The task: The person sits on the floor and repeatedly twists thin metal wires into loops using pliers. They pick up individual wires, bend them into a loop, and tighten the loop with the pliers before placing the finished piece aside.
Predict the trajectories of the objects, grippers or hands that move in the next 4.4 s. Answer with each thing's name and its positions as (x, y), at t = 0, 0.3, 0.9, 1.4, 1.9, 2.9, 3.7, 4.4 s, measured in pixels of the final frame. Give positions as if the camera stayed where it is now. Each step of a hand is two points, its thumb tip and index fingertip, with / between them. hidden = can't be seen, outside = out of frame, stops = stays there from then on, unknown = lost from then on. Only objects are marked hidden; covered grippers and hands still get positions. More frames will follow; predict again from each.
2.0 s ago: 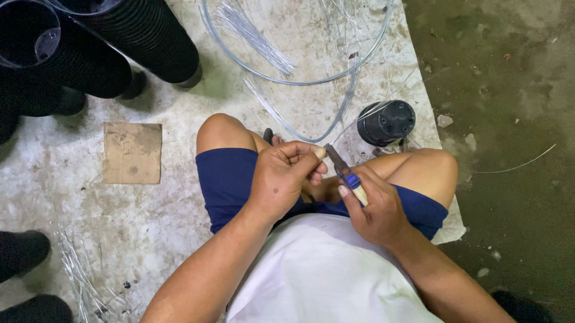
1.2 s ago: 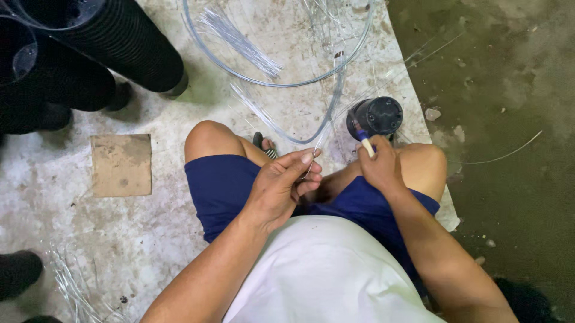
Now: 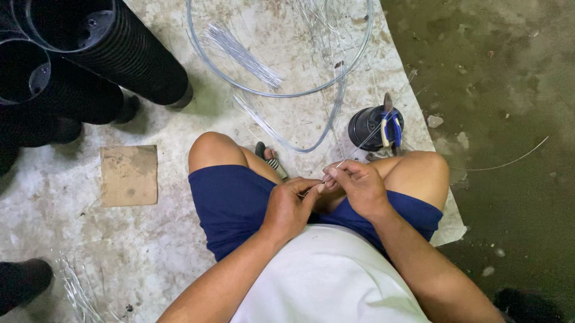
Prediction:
twisted multi-strand wire piece: (361, 146) (358, 145) (357, 131) hidden hidden hidden hidden hidden
long thin bent wire: hidden hidden hidden hidden hidden (331, 129) (297, 185) (319, 217)
left hand: (320, 187)/(321, 184) (316, 188)/(318, 183) (320, 197)/(312, 182) (255, 158)/(237, 138) (254, 152)/(239, 140) (254, 147)/(244, 139) (220, 147)/(224, 134) (238, 138)/(240, 121)
right hand: (331, 171)/(325, 172) (330, 170)/(323, 169) (333, 162)/(328, 159) (339, 101)/(337, 103) (325, 122)/(326, 118) (308, 172)/(308, 168) (341, 184)/(344, 173) (354, 166)/(349, 147)

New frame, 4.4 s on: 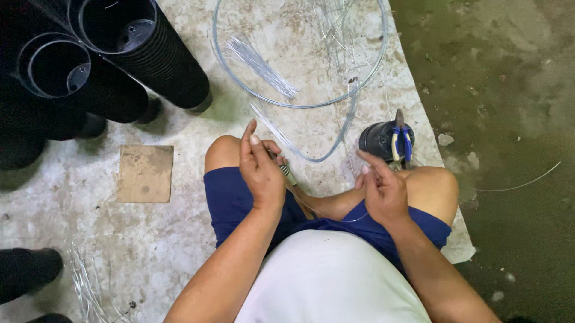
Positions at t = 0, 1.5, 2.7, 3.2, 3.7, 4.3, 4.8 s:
long thin bent wire: (328, 218) (326, 235) (332, 214) (310, 164) (307, 172) (298, 181) (282, 150)
left hand: (255, 140)/(257, 124) (304, 121)/(312, 110) (305, 114)/(318, 114) (285, 113)/(297, 112) (247, 113)/(258, 116) (190, 150)/(196, 156) (223, 136)/(225, 123)
right hand: (362, 171)/(358, 153) (338, 189)/(329, 179) (334, 144)/(339, 114) (315, 169)/(314, 167) (346, 188)/(347, 184) (390, 215)/(405, 207) (381, 195)/(384, 191)

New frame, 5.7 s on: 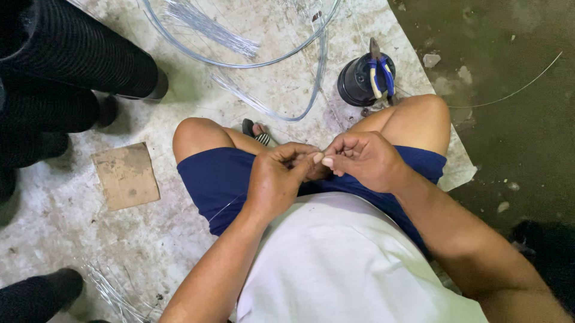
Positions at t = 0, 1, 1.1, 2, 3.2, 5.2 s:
long thin bent wire: (265, 179) (271, 188) (271, 189) (304, 165) (316, 146) (483, 84)
left hand: (316, 157)/(316, 154) (312, 159)/(312, 158) (313, 163)/(312, 163) (315, 175)/(306, 174) (324, 178)/(320, 167) (235, 147)/(232, 133)
right hand: (327, 161)/(324, 160) (326, 162)/(324, 160) (324, 162)/(322, 161) (337, 172)/(332, 175) (343, 170)/(338, 172) (504, 114)/(498, 128)

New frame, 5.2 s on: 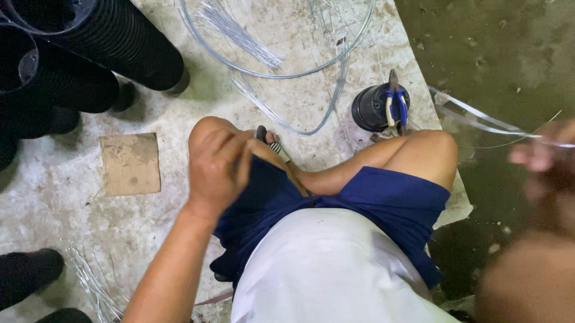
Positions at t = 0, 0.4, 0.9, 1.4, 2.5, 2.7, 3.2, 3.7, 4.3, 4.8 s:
long thin bent wire: (499, 126) (350, 174) (318, 158) (176, 154) (185, 148) (190, 151) hidden hidden (257, 178) (319, 210)
short thin wire: hidden hidden hidden hidden (292, 81) (297, 85) (317, 102) (356, 135) (352, 142) (363, 134)
left hand: (256, 146)/(256, 133) (346, 182)/(351, 164) (312, 169)/(312, 148) (240, 140)/(243, 117) (228, 122)/(226, 121) (229, 122)/(227, 121) (232, 124)/(231, 120) (313, 139)/(311, 136) (345, 143)/(345, 138) (357, 147)/(354, 153)
right hand: (515, 155)/(507, 168) (353, 179)/(364, 177) (331, 172)/(339, 165) (313, 95)/(307, 96) (296, 77)/(298, 78) (304, 76)/(304, 78) (343, 99)/(345, 96) (378, 138)/(379, 135) (367, 145)/(368, 136) (377, 139)/(371, 134)

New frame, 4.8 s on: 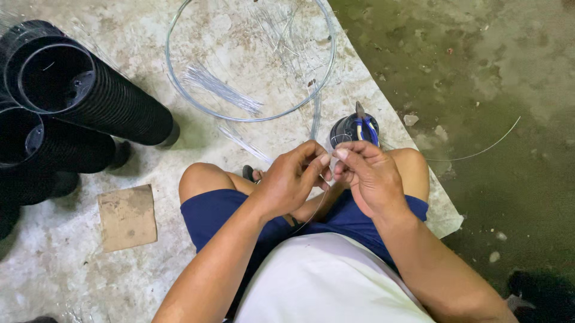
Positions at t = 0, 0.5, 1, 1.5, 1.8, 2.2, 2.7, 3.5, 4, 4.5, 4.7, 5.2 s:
long thin bent wire: (305, 220) (258, 201) (256, 208) (249, 209) (248, 208) (258, 203) (289, 180) (260, 206) (258, 199) (262, 200) (256, 204) (253, 207)
short thin wire: (333, 151) (343, 141) (335, 145) (333, 163) (334, 165) (347, 162) (384, 157) (347, 161) (338, 163) (337, 164) (337, 169) (336, 173)
left hand: (326, 159)/(326, 166) (330, 162)/(328, 149) (314, 175)/(314, 153) (311, 181)/(312, 165) (316, 186)/(315, 167) (328, 187)/(321, 170) (298, 179)/(299, 174) (321, 190)/(322, 169) (305, 191)/(315, 167) (313, 181)/(320, 166) (314, 186)/(315, 171) (311, 189)/(312, 176)
right hand: (345, 153)/(340, 150) (349, 149)/(350, 151) (336, 156)/(336, 157) (343, 168)/(335, 165) (340, 171)/(335, 166) (345, 169)/(342, 169) (378, 157)/(376, 161) (339, 171)/(340, 173) (324, 173)/(325, 178) (321, 172)/(321, 178) (330, 177)/(324, 176) (338, 178)/(332, 176)

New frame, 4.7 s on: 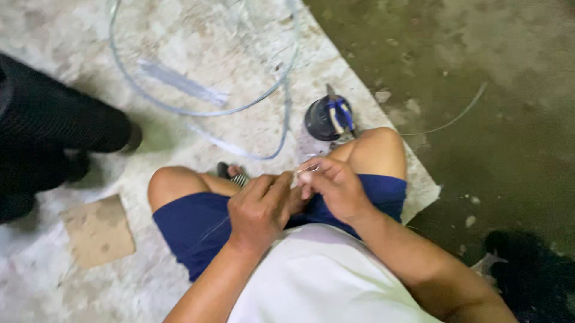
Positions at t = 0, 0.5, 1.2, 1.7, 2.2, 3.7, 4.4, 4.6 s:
long thin bent wire: (229, 217) (226, 222) (227, 222) (262, 200) (255, 203) (238, 210) (257, 203) (257, 203)
short thin wire: (311, 168) (309, 172) (307, 177) (305, 179) (292, 178) (288, 182) (306, 184) (300, 176)
left hand: (288, 190)/(287, 174) (285, 195)/(284, 181) (287, 195)/(288, 188) (283, 196)/(286, 189) (281, 182)/(279, 176) (279, 185)/(278, 177) (285, 194)/(285, 186) (282, 188)/(281, 182)
right hand: (305, 176)/(299, 175) (313, 176)/(307, 174) (313, 182)/(311, 180) (309, 184)/(305, 181) (294, 186)/(291, 182) (294, 188)/(293, 183) (304, 185)/(300, 192) (302, 186)/(295, 188)

